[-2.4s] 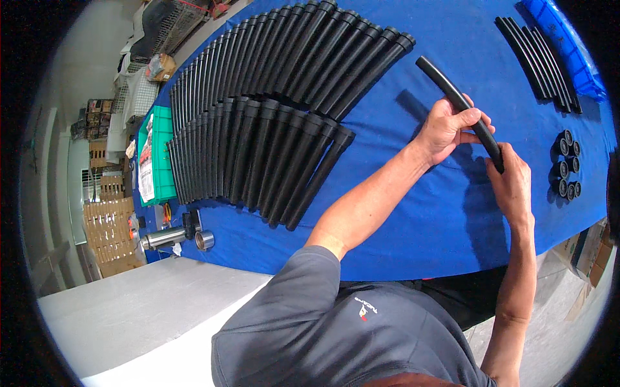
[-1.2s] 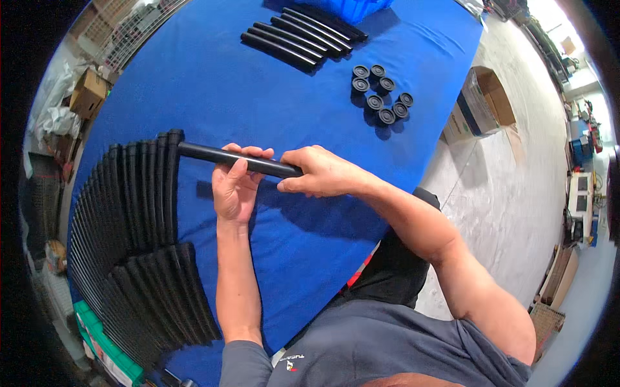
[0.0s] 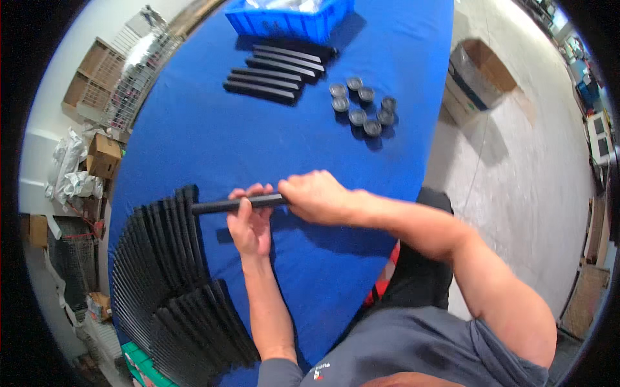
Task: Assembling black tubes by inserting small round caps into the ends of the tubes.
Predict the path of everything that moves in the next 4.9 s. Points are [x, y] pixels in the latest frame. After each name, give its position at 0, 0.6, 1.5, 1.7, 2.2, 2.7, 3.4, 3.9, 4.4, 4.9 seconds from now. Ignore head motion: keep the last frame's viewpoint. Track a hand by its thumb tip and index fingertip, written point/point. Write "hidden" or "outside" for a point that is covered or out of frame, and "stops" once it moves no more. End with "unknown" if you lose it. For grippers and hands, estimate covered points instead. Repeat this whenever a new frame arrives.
black tube with end cap: [250, 202] [254, 198] [259, 191] [260, 189] [261, 189] [259, 188] [261, 189] [259, 189] [260, 186] [260, 183]
left hand: [246, 202]/[242, 192] [252, 194]/[251, 185] [256, 189]/[253, 183] stops
right hand: [292, 204]/[293, 193] [298, 202]/[302, 189] [310, 206]/[311, 196] [308, 196]/[309, 186] [309, 198]/[310, 188] [309, 202]/[311, 188] [307, 198]/[310, 186] [303, 195]/[304, 183] [307, 198]/[309, 187] [308, 201]/[313, 192]

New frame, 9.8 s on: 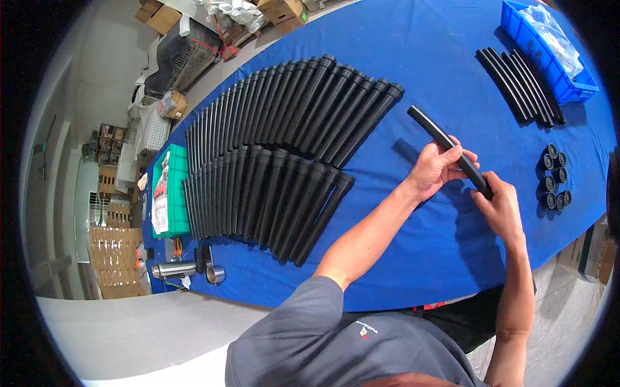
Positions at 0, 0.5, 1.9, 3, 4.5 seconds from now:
black tube with end cap: [455, 151] [455, 152] [458, 149] [363, 103] [380, 126]
left hand: [458, 146]/[459, 143] [459, 148]/[458, 142] [461, 150]/[460, 139] [360, 106]/[352, 90] [398, 105]/[394, 89]
right hand: [473, 195]/[481, 190] [475, 195]/[485, 191] [477, 197]/[483, 191] [468, 179]/[481, 140] [459, 184]/[459, 178]

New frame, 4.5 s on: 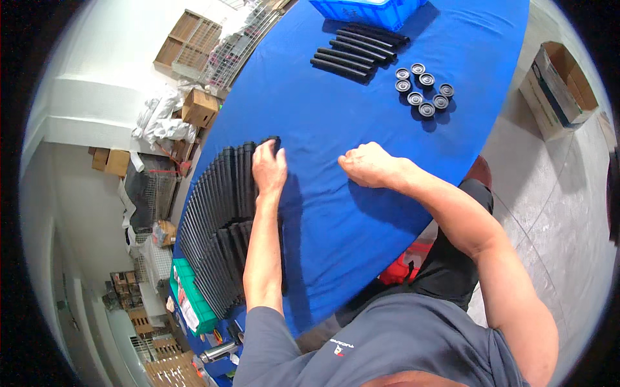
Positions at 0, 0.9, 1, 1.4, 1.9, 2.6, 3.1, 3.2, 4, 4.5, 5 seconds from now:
plain black tube: [339, 70] [321, 90] [324, 90] [314, 120] [312, 135] [314, 132] [316, 131] [314, 133] [315, 139] [341, 216] [335, 243]
small round black cap: [403, 86] [403, 86] [403, 86] [403, 86] [403, 86] [403, 86] [403, 86] [398, 87] [361, 131] stops
left hand: [281, 149]/[272, 141] [326, 88]/[315, 83] [332, 89]/[326, 84] [325, 119]/[319, 117] [318, 129]/[313, 125] [319, 127]/[312, 122] [322, 127]/[316, 123] [321, 128]/[317, 124] [327, 134]/[326, 133] [343, 221]/[340, 211] [332, 262]/[311, 243]
right hand: [353, 168]/[352, 164] [365, 173]/[366, 170] [366, 172]/[367, 168] [364, 172]/[364, 169] [368, 170]/[369, 167] [403, 89]/[418, 77] [406, 92]/[426, 80] [401, 90]/[418, 81] [368, 152]/[358, 139] [362, 240]/[327, 212] [336, 260]/[317, 236]

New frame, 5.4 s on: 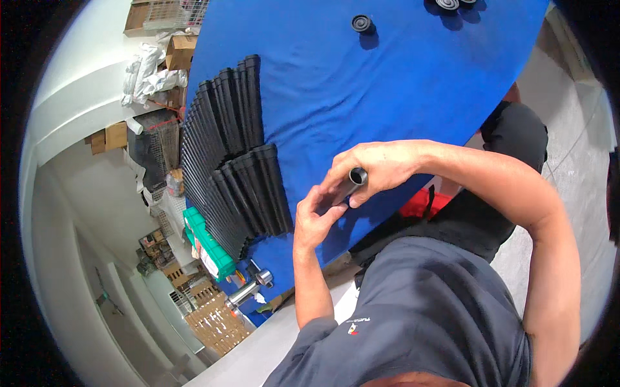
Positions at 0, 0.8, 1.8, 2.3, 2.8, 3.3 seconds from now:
plain black tube: [340, 192] [340, 179] [342, 170] [341, 195] [342, 201] [341, 203]
left hand: [342, 205]/[333, 183] [336, 198]/[330, 184] [343, 179]/[322, 164] [337, 207]/[337, 191] [347, 214]/[338, 194] [335, 212]/[339, 191]
right hand: [355, 205]/[326, 189] [351, 194]/[333, 185] [357, 178]/[336, 161] [358, 206]/[333, 198] [363, 206]/[331, 205] [355, 208]/[336, 200]

